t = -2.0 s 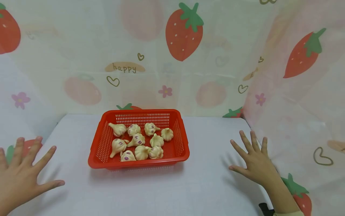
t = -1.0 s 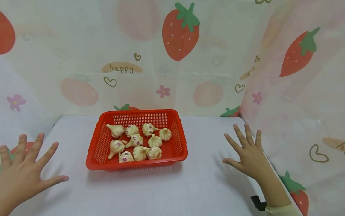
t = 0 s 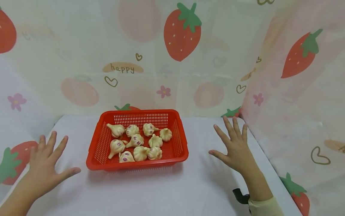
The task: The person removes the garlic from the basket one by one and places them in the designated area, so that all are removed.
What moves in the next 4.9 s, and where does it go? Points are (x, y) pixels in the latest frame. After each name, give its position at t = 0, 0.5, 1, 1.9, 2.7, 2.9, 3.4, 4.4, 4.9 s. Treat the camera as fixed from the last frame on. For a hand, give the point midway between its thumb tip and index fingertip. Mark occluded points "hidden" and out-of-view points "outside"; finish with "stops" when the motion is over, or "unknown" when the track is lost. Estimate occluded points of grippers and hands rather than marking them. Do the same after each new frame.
white garlic bulb: (140, 154) (140, 154) (140, 154) (140, 154) (140, 154) (140, 154) (140, 154) (141, 148) (151, 143)
left hand: (79, 151) (88, 146) (97, 146) (100, 149) stops
right hand: (208, 137) (199, 131) (183, 130) (159, 132) (142, 137) (142, 141) (143, 144) (146, 140) (157, 137)

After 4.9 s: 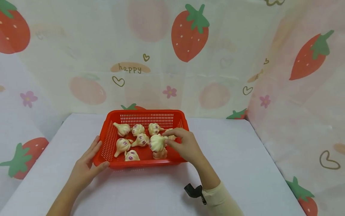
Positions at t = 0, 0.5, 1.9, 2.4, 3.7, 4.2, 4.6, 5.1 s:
white garlic bulb: (157, 143) (169, 136) (197, 129) (196, 134) (196, 137) stops
right hand: (163, 136) (175, 130) (199, 125) (198, 129) (196, 129) (192, 126) (183, 128) (173, 132)

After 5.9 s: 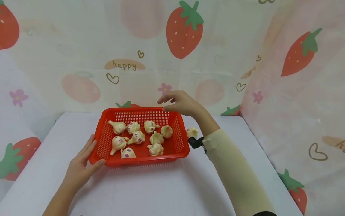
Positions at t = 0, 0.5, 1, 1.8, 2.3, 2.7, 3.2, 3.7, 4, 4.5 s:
white garlic bulb: (156, 139) (156, 139) (156, 139) (153, 132) (155, 122) (167, 120) (180, 127) (193, 125) (202, 123) (206, 127)
right hand: (159, 107) (151, 119) (153, 128) (152, 124) (156, 113) (169, 112) (184, 120) (197, 120) (204, 119) (206, 122)

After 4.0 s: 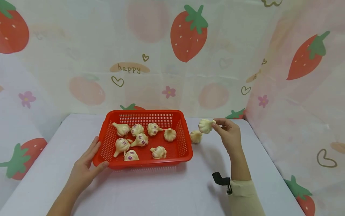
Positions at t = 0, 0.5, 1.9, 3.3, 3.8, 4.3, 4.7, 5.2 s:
white garlic bulb: (205, 126) (210, 130) (209, 137) (209, 139) hidden hidden hidden hidden
right hand: (208, 122) (210, 125) (209, 131) (200, 124) (181, 124) (173, 118) (165, 112) (164, 114)

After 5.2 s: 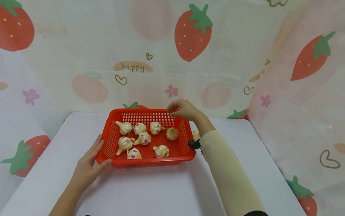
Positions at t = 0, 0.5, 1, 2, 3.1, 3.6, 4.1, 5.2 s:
white garlic bulb: (172, 134) (172, 134) (172, 134) (171, 133) (170, 119) (175, 128) (187, 136) (212, 129)
right hand: (167, 113) (170, 119) (169, 125) (168, 125) (170, 111) (178, 121) (190, 130) (214, 124)

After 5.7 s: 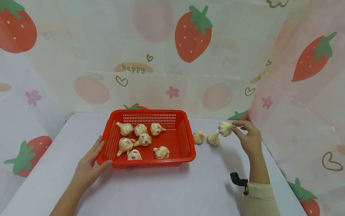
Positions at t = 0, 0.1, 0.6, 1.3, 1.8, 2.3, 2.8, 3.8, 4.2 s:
white garlic bulb: (225, 128) (227, 129) (230, 132) (228, 140) stops
right hand: (226, 125) (228, 125) (229, 128) (227, 133) (226, 133) (226, 131) (226, 126) (197, 127) (176, 128)

